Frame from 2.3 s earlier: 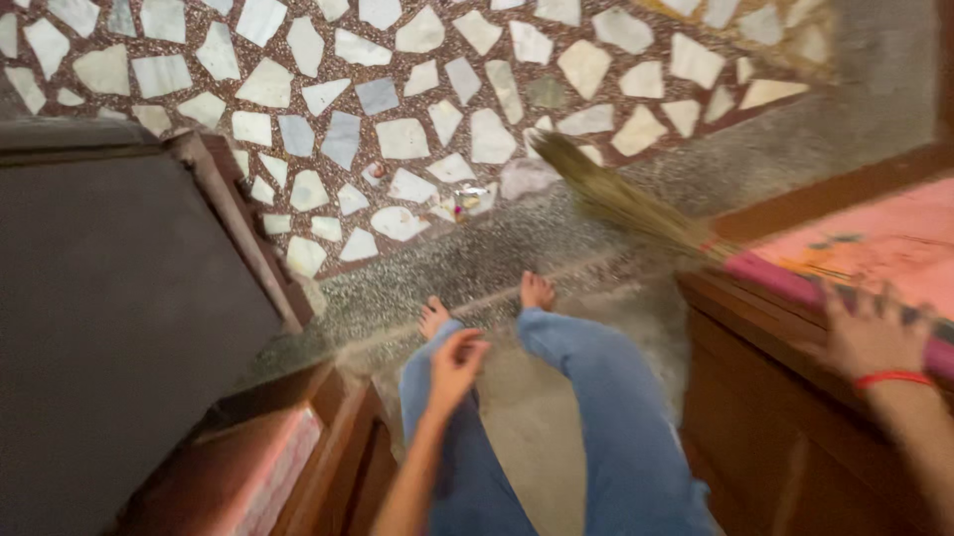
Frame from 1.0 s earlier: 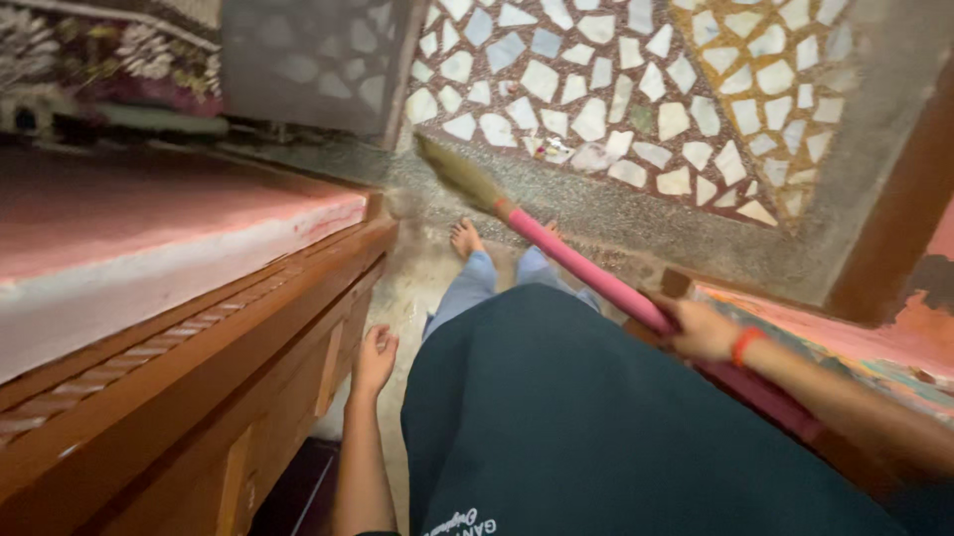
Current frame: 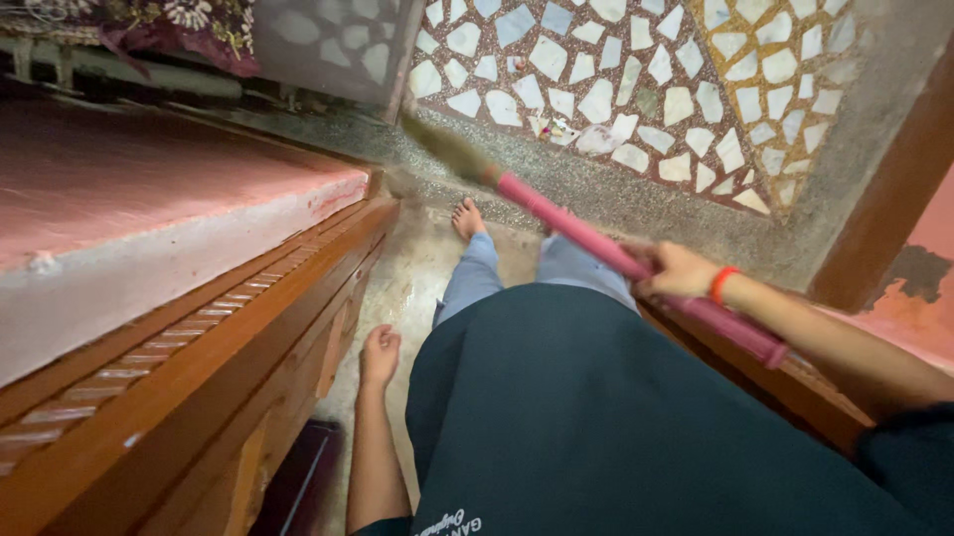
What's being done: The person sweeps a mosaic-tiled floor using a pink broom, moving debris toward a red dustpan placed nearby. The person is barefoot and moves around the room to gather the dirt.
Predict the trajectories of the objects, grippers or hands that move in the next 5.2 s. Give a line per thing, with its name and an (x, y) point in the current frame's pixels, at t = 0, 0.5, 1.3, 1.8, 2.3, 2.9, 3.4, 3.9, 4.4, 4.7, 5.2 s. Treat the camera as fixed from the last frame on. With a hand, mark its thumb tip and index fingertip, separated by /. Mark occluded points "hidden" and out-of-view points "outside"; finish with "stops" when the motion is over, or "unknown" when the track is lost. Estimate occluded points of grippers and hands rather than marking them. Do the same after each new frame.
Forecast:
grass broom with pink handle: (519, 194) (594, 139) (629, 192) (658, 184) (667, 189) (652, 238) (653, 174) (619, 171) (536, 175) (520, 150) (551, 66)
left hand: (398, 331)/(390, 323) (473, 351)/(467, 347) (523, 378)/(516, 374) (525, 377)/(516, 373) (526, 375)/(517, 372) (525, 364)/(517, 362) (521, 358)/(517, 355) (509, 363)/(504, 362) (438, 323)/(435, 326) (395, 276)/(391, 274) (411, 307)/(413, 306)
right hand: (634, 289)/(618, 245) (656, 201)/(645, 173) (715, 244)/(692, 213) (797, 272)/(767, 231) (756, 253)/(736, 220) (749, 280)/(719, 249) (758, 262)/(735, 217) (691, 222)/(677, 191) (663, 243)/(639, 205) (592, 205)/(576, 178) (601, 169)/(605, 128)

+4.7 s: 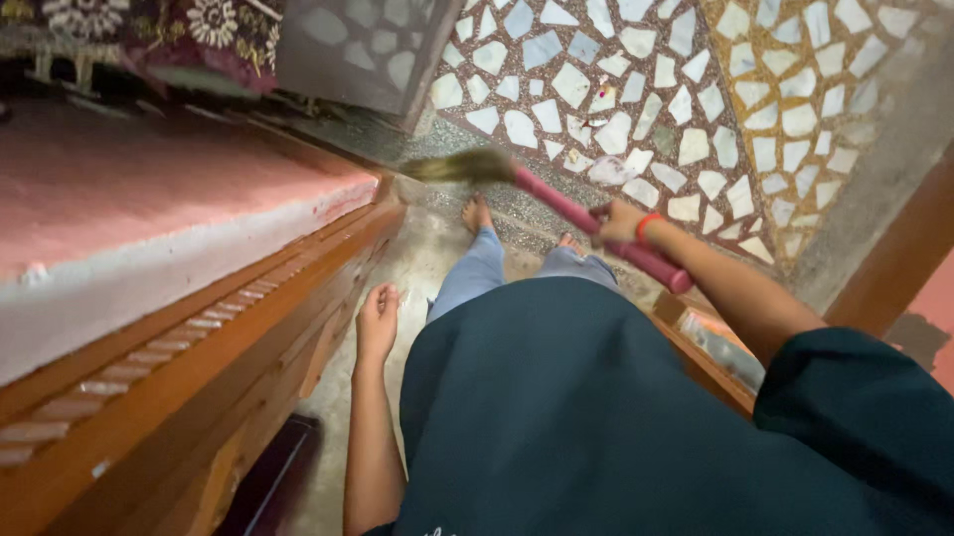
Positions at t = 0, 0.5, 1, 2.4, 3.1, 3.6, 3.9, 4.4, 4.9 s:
grass broom with pink handle: (532, 183) (573, 106) (549, 162) (565, 148) (567, 114) (659, 75) (600, 196) (592, 238) (650, 183)
left hand: (393, 293)/(390, 289) (405, 323)/(407, 321) (385, 298)/(378, 293) (466, 332)/(457, 328) (467, 362)/(459, 356) (479, 350)/(472, 338) (491, 364)/(481, 355) (503, 419)/(492, 411) (542, 414)/(531, 406)
right hand: (597, 247)/(585, 217) (611, 215)/(619, 173) (601, 229)/(597, 201) (680, 239)/(661, 201) (619, 215)/(612, 182) (689, 229)/(699, 183) (763, 305)/(727, 269) (730, 302)/(697, 281) (741, 285)/(731, 262)

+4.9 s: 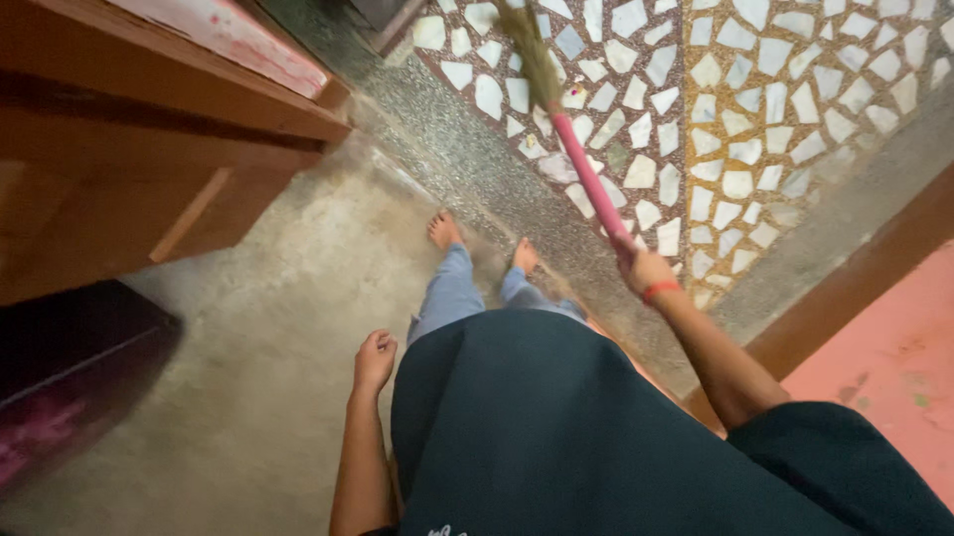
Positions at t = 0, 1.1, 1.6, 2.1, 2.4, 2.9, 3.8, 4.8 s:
grass broom with pink handle: (565, 134) (574, 198) (610, 203) (553, 253) (574, 244) (565, 221) (547, 191) (471, 253)
left hand: (393, 339)/(386, 331) (440, 358)/(436, 355) (437, 354)/(431, 350) (444, 351)/(438, 346) (444, 356)/(439, 351) (448, 361)/(443, 358) (447, 373)/(441, 369) (453, 387)/(448, 381)
right hand: (620, 260)/(618, 238) (675, 329)/(663, 307) (671, 297)/(671, 287) (670, 360)/(659, 336) (658, 346)/(653, 318) (693, 362)/(679, 328) (668, 345)/(655, 297) (605, 318)/(577, 281)

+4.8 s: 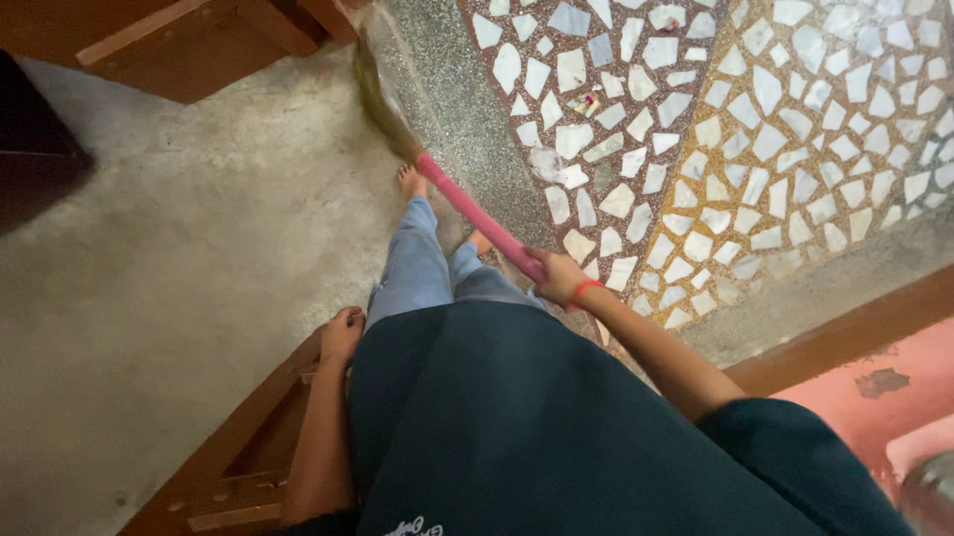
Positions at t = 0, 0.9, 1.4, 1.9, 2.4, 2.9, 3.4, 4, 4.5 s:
grass broom with pink handle: (434, 173) (511, 148) (513, 236) (540, 181) (550, 183) (506, 217) (518, 187) (574, 160) (506, 235)
left hand: (363, 311)/(360, 306) (355, 327)/(351, 324) (350, 318)/(344, 308) (355, 322)/(352, 316) (358, 329)/(353, 325) (358, 328)/(354, 323) (361, 330)/(358, 326) (360, 329)/(357, 325) (361, 319)/(359, 309)
right hand: (540, 289)/(527, 245) (580, 281)/(580, 230) (603, 334)/(590, 292) (612, 334)/(613, 284) (587, 290)/(594, 254) (579, 316)/(575, 275) (599, 318)/(596, 271) (598, 257)/(612, 225) (582, 329)/(578, 297)

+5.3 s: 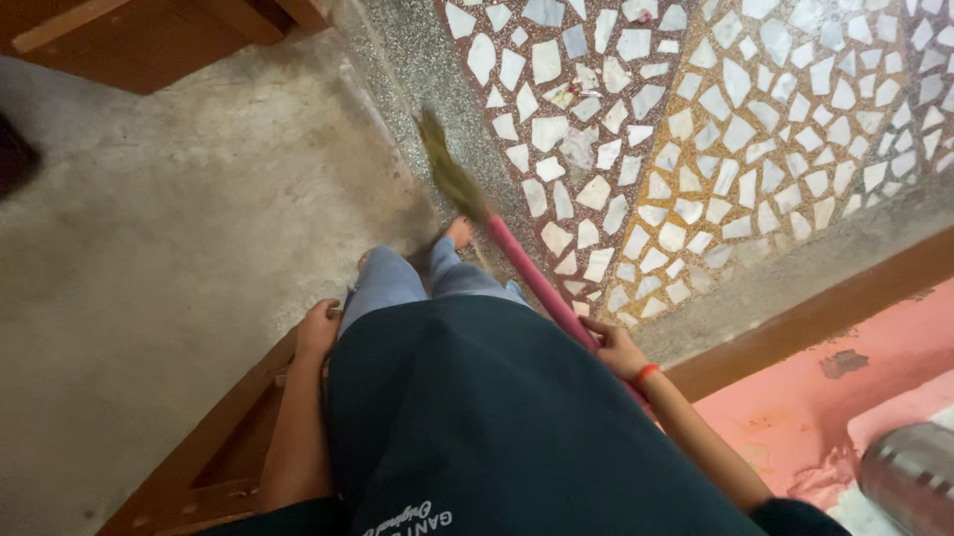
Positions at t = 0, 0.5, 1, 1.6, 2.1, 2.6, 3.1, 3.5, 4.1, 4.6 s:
grass broom with pink handle: (502, 238) (553, 183) (514, 206) (487, 195) (558, 157) (478, 148) (569, 42) (442, 74) (539, 9) outside
left hand: (340, 310)/(337, 301) (343, 312)/(339, 306) (341, 310)/(337, 303) (348, 301)/(344, 295) (347, 292)/(345, 290) (342, 248)/(339, 244) (306, 182)/(301, 181) (307, 112)/(306, 107) (254, 102)/(252, 100) (278, 53)/(287, 59)
right hand: (583, 351)/(582, 317) (586, 320)/(597, 279) (567, 306)/(566, 274) (573, 323)/(567, 277) (573, 270)/(587, 240) (536, 253)/(536, 218) (551, 173)/(572, 147) (512, 209)/(514, 166) (542, 113)/(559, 95) (575, 71)/(603, 58)

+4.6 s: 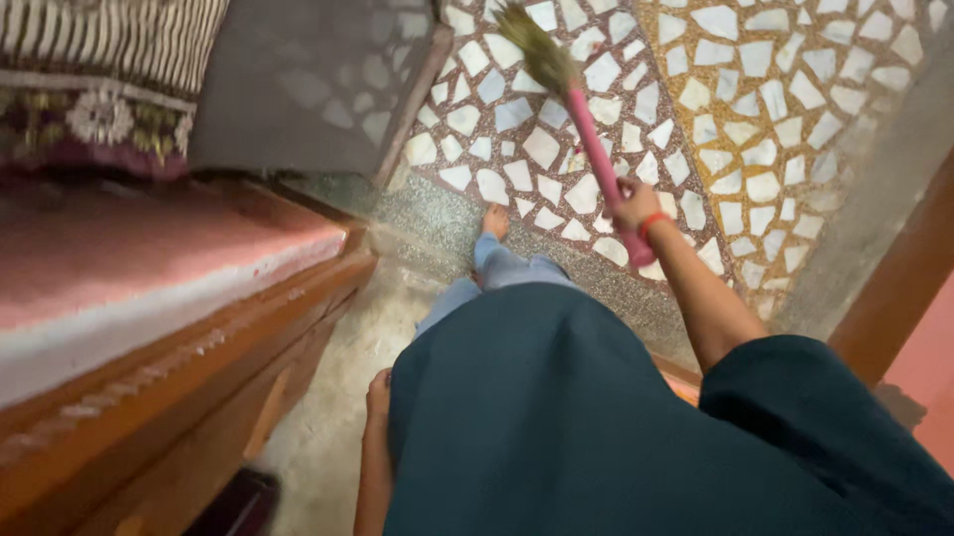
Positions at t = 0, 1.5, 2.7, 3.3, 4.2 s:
grass broom with pink handle: (581, 116) (550, 312) (528, 234) (536, 252) (590, 131)
crumpled whitish plastic scrap: (619, 185) (619, 185) (619, 185) (619, 185) (730, 54)
left hand: (399, 365)/(403, 358) (423, 80)/(425, 74) (438, 89)/(440, 84) (483, 5)/(484, 6) outside
right hand: (609, 216)/(620, 181) (403, 318)/(444, 340) (420, 284)/(458, 280) (374, 245)/(419, 273) (416, 156)/(468, 176)

